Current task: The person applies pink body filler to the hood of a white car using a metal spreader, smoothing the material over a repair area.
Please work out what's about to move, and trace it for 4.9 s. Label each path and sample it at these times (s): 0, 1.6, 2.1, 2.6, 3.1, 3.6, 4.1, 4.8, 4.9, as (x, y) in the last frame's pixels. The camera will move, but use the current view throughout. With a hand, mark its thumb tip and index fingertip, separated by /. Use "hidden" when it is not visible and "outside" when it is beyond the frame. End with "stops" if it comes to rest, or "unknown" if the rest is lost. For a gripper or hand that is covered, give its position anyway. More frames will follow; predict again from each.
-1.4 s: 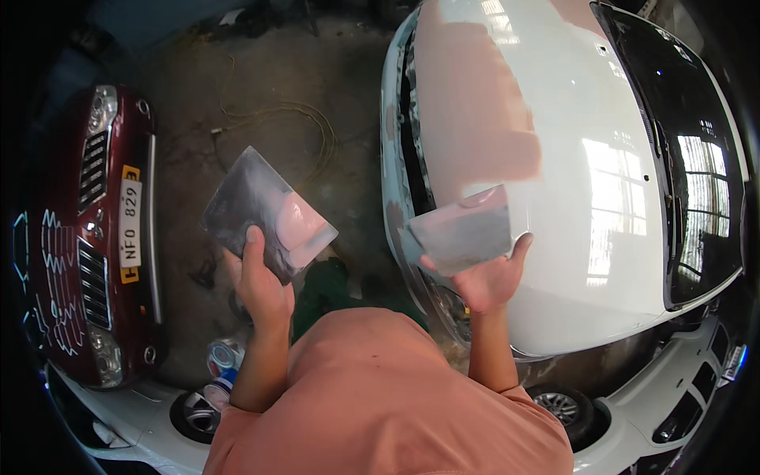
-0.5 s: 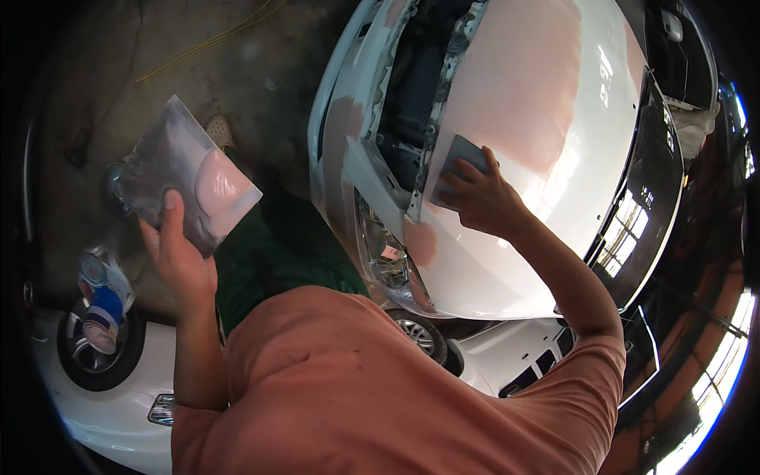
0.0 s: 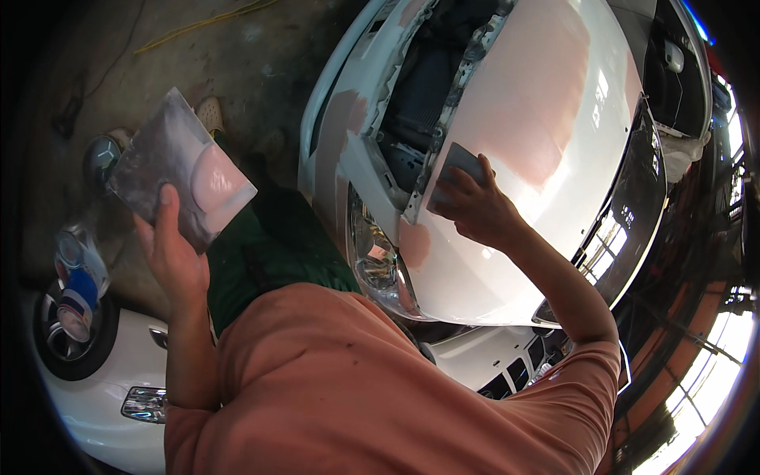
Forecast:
large metal palette with pink filler: (180, 170) (206, 155) (217, 149) (236, 150) (254, 152) (397, 110) (456, 71) (239, 91) (238, 91)
small metal spreader: (456, 180) (466, 141) (472, 123) (481, 102) (489, 83) (524, 175) (494, 155) (501, 75) (500, 75)
left hand: (162, 187)/(152, 165) (188, 168)/(176, 148) (199, 162)/(185, 146) unknown
right hand: (457, 214)/(437, 206) (475, 182)/(455, 161) (481, 163)/(459, 142) (492, 139)/(469, 115) (499, 120)/(478, 96) (494, 216)/(510, 162) (467, 210)/(479, 150) (506, 114)/(486, 93) (505, 113)/(485, 93)

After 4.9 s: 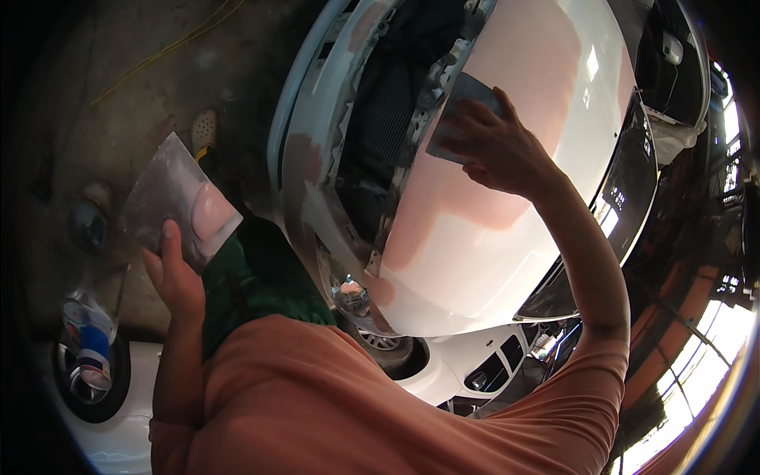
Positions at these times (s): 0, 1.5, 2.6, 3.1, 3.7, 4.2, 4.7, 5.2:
large metal palette with pink filler: (179, 203) (203, 208) (346, 330) (345, 427) outside (102, 327) (94, 312) (98, 315)
small metal spreader: (463, 120) (466, 123) (468, 336) (405, 399) (330, 458) (474, 182) (465, 176) (478, 171)
left hand: (165, 224)/(155, 204) (184, 230)/(177, 202) (330, 357)/(324, 305) (341, 452)/(332, 411) outside (90, 363)/(72, 315) (83, 342)/(69, 302) (87, 346)/(76, 308)
right hand: (468, 165)/(444, 146) (479, 165)/(452, 142) (479, 356)/(481, 322) (383, 401)/(399, 417) (329, 447)/(299, 473) (456, 182)/(461, 149) (452, 177)/(452, 146) (463, 176)/(459, 145)

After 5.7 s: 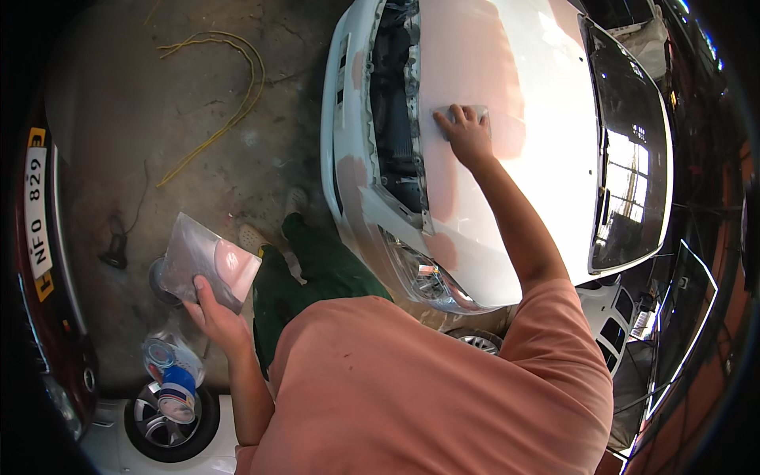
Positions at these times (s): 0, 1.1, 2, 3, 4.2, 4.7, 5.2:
large metal palette with pink filler: (208, 264) (357, 250) (222, 181) (223, 236) (365, 226) (297, 215) (271, 230)
small metal spreader: (462, 121) (403, 296) (445, 151) (449, 116) (407, 263) (457, 125) (451, 107)
left hand: (195, 277)/(182, 269) (339, 241)/(344, 221) (204, 210)/(192, 182) (209, 242)/(201, 237) (346, 217)/(353, 206) (279, 216)/(282, 197) (251, 232)/(252, 217)
right hand: (457, 133)/(439, 114) (399, 313)/(395, 300) (440, 172)/(420, 141) (442, 125)/(426, 103) (402, 286)/(395, 252) (448, 138)/(432, 114) (440, 116)/(427, 95)

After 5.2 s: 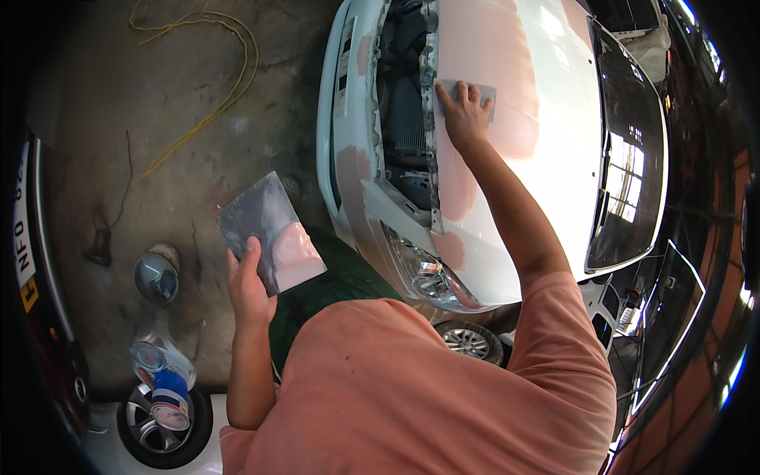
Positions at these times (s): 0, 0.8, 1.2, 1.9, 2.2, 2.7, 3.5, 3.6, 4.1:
large metal palette with pink filler: (271, 234) (272, 243) (366, 277) (285, 341) (189, 266) (199, 149) (206, 147) (202, 152) (182, 190)
small metal spreader: (465, 100) (473, 230) (456, 323) (372, 335) (415, 225) (494, 79) (474, 71) (470, 81) (453, 90)
left hand: (249, 238)/(248, 219) (254, 245)/(255, 223) (344, 267)/(349, 245) (247, 324)/(276, 301) (143, 265)/(170, 239) (156, 150)/(177, 130) (168, 149)/(186, 132) (164, 157)/(182, 138) (146, 198)/(162, 179)
right hand: (453, 108)/(440, 85) (462, 249)/(449, 230) (436, 336)/(456, 327) (401, 330)/(385, 286) (428, 226)/(427, 203) (498, 94)/(476, 73) (492, 73)/(484, 64) (482, 75)/(478, 66) (461, 74)/(455, 57)

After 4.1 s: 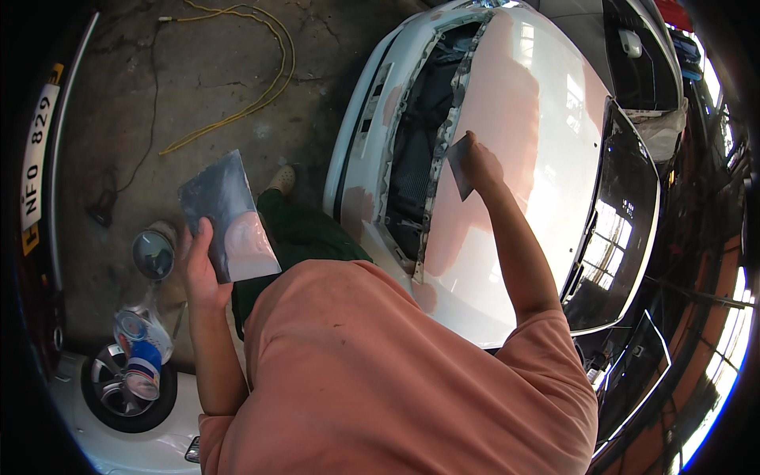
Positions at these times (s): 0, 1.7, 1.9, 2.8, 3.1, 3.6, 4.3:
large metal palette with pink filler: (229, 218) (234, 260) (241, 272) (181, 302) (161, 268) outside outside
small metal spreader: (461, 166) (436, 277) (449, 293) (278, 302) (248, 192) (222, 55) outside
left hand: (199, 218)/(211, 202) (206, 261)/(218, 238) (214, 273)/(227, 250) (157, 313)/(159, 273) (132, 280)/(140, 236) unknown
right hand: (471, 154)/(470, 135) (436, 264)/(437, 248) (454, 288)/(464, 257) (304, 312)/(262, 321) (294, 230)/(235, 223) (258, 99)/(205, 85) outside

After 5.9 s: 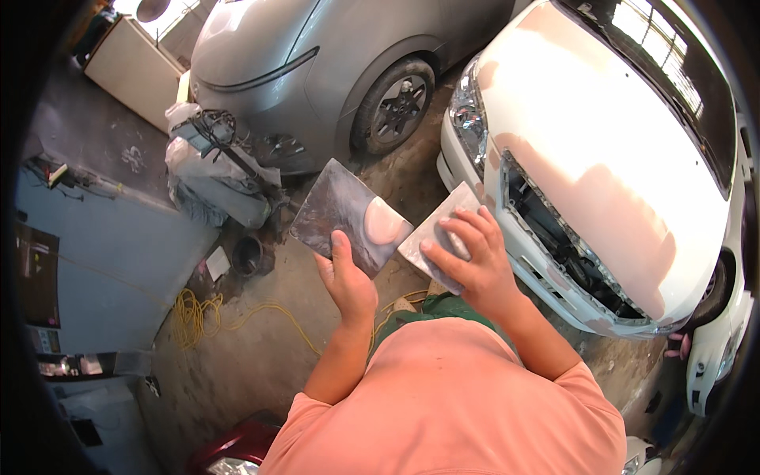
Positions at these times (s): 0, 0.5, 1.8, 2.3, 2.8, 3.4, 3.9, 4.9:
large metal palette with pink filler: (350, 220) (338, 216) (450, 345) (456, 344) (461, 340) (461, 339) (462, 334) (473, 312)
small metal spreader: (443, 236) (456, 274) (578, 210) (572, 215) (572, 215) (571, 201) (557, 190) (532, 163)
left hand: (332, 232)/(321, 212) (330, 238)/(302, 213) (449, 355)/(434, 358) (456, 354)/(442, 359) (461, 351)/(447, 353) (461, 349)/(446, 352) (461, 344)/(447, 346) (468, 326)/(458, 323)
right hand: (446, 263)/(426, 247) (466, 293)/(452, 269) (596, 218)/(589, 227) (592, 221)/(583, 230) (591, 220)/(583, 227) (591, 209)/(578, 217) (579, 197)/(566, 204) (554, 167)/(540, 175)

